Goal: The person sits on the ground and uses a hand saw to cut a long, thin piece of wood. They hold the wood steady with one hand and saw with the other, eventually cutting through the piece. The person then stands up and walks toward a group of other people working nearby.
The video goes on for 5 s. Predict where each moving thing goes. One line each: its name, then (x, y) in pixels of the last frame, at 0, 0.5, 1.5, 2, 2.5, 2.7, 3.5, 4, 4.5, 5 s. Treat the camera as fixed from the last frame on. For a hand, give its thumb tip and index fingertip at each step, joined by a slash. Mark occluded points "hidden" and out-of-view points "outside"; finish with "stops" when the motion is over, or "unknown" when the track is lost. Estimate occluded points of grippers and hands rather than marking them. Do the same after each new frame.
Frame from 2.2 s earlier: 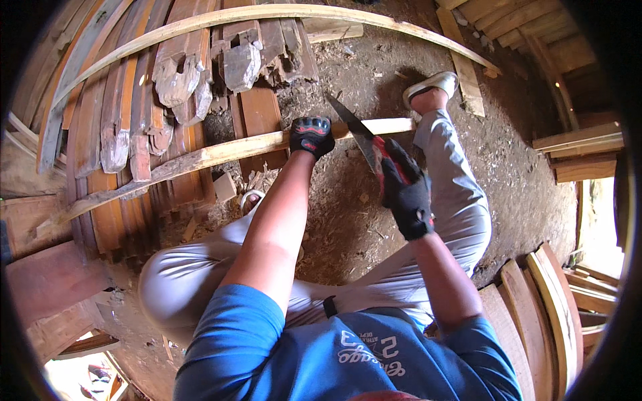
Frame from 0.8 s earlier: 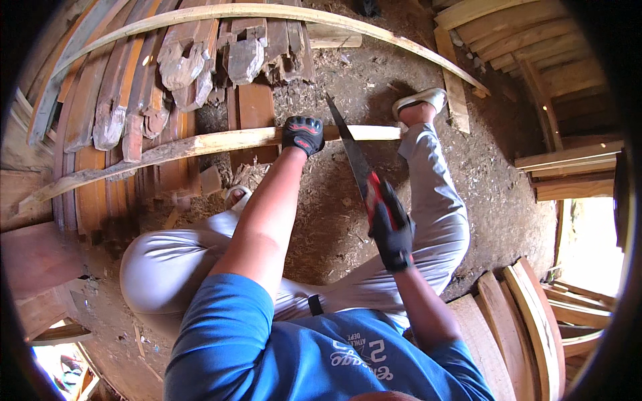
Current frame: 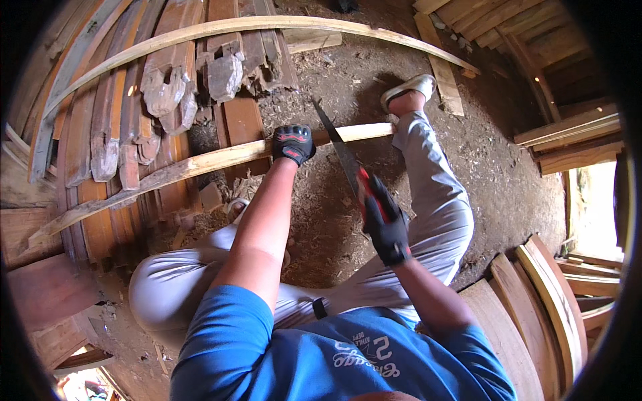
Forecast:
hand saw with red handle: (349, 163) (331, 115) (340, 134) (334, 116) (352, 164) (332, 114) (335, 113) (354, 161) (347, 145) (334, 110)
right hand: (370, 199)/(372, 181) (344, 135)/(348, 124) (359, 167)/(362, 153) (349, 136)/(353, 125) (375, 201)/(376, 183) (344, 135)/(348, 121) (350, 129)/(350, 120) (381, 196)/(377, 184) (369, 173)/(368, 156) (347, 125)/(348, 114)

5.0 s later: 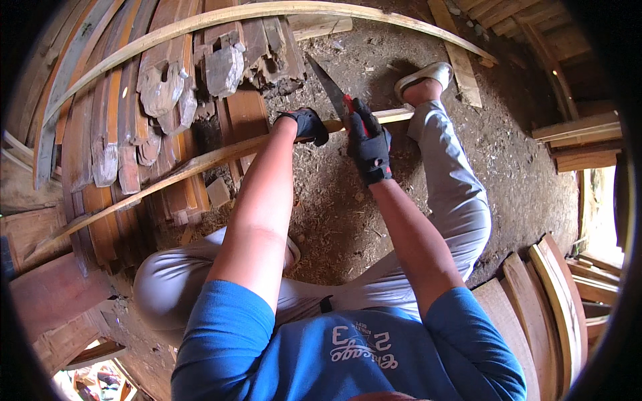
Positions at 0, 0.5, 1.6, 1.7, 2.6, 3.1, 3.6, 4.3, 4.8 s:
hand saw with red handle: (340, 102) (369, 167) (352, 135) (354, 134) (341, 103) (372, 156) (348, 116) (343, 105) (363, 150)
left hand: (319, 142)/(313, 140) (319, 145)/(313, 146) (322, 137)/(320, 131) (321, 134)/(320, 131) (326, 126)/(321, 124) stops
right hand: (354, 119)/(355, 106) (396, 210)/(395, 190) (372, 166)/(371, 149) (372, 165)/(372, 148) (362, 119)/(360, 109) (403, 192)/(399, 174) (370, 143)/(369, 126) (371, 135)/(369, 119) (394, 179)/(392, 163)

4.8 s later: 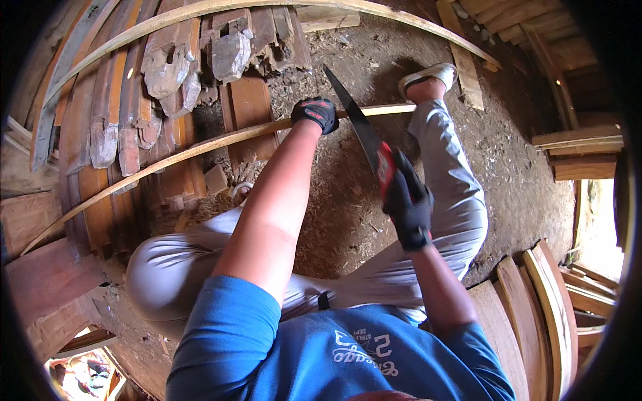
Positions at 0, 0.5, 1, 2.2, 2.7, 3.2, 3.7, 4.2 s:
hand saw with red handle: (369, 142) (384, 167) (359, 125) (377, 167) (352, 106) (398, 187) (373, 142) (382, 165)
right hand: (398, 174)/(397, 158) (410, 206)/(408, 187) (381, 151)/(380, 136) (404, 208)/(401, 189) (369, 127)/(370, 116) (439, 220)/(431, 200) (406, 152)/(400, 140) (413, 196)/(409, 180)

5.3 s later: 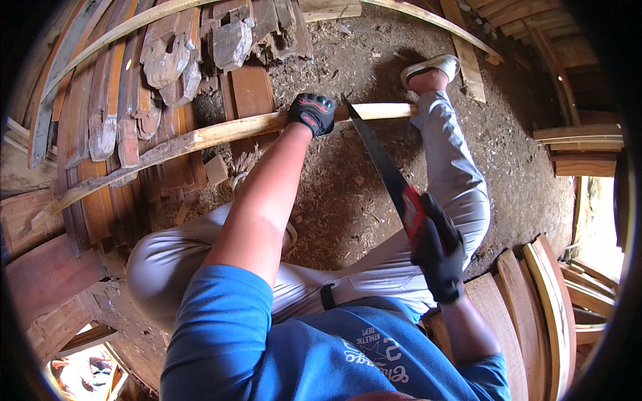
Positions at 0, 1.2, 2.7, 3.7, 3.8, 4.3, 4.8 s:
hand saw with red handle: (392, 180) (360, 114) (356, 104) (390, 181) (399, 197) (375, 144) (365, 97)
right hand: (425, 217)/(425, 194) (382, 149)/(382, 134) (376, 137)/(377, 122) (411, 222)/(410, 201) (421, 237)/(418, 216) (397, 176)/(396, 157) (372, 125)/(372, 113)

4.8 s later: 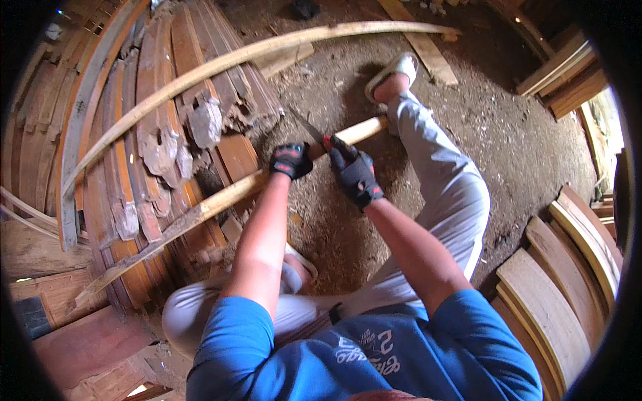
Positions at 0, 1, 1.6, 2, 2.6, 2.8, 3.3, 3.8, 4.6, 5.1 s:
hand saw with red handle: (317, 134) (346, 187) (327, 161) (346, 173) (343, 168) (324, 156) (322, 151) (361, 196) (348, 185) (356, 196)
right hand: (332, 156)/(330, 145) (378, 214)/(375, 199) (353, 175)/(350, 162) (380, 179)/(372, 167) (379, 180)/(374, 170) (349, 161)/(345, 150) (344, 157)/(339, 147) (392, 219)/(388, 202) (378, 206)/(373, 189) (389, 224)/(383, 207)

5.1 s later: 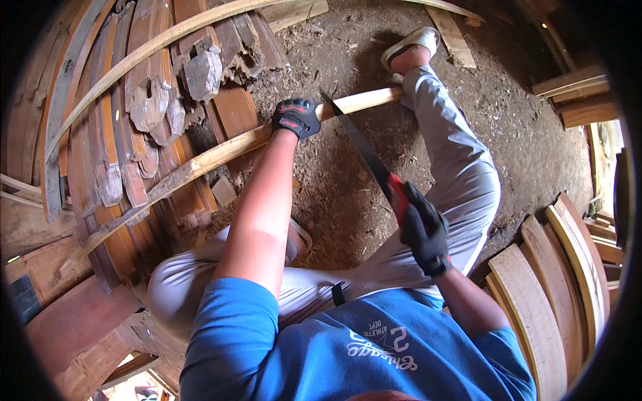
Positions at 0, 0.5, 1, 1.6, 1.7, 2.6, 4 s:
hand saw with red handle: (376, 167) (340, 108) (347, 114) (369, 206) (383, 201) (485, 219) (490, 214)
long thin wooden strip: (199, 165) (199, 166) (200, 164) (202, 166) (200, 164) (186, 162) (186, 162)
short wooden offcut: hidden (370, 108) (374, 107) (370, 133) (370, 133) (370, 131) (226, 75)
left hand: (314, 118)/(311, 111) (315, 120)/(312, 114) (317, 116)/(315, 112) (323, 125)/(315, 111) (330, 127)/(318, 108) (354, 156)/(347, 152) (210, 118)/(215, 100)
right hand: (408, 204)/(402, 184) (361, 141)/(358, 123) (372, 134)/(369, 118) (407, 228)/(401, 211) (422, 227)/(414, 208) (451, 257)/(452, 254) (412, 51)/(415, 52)

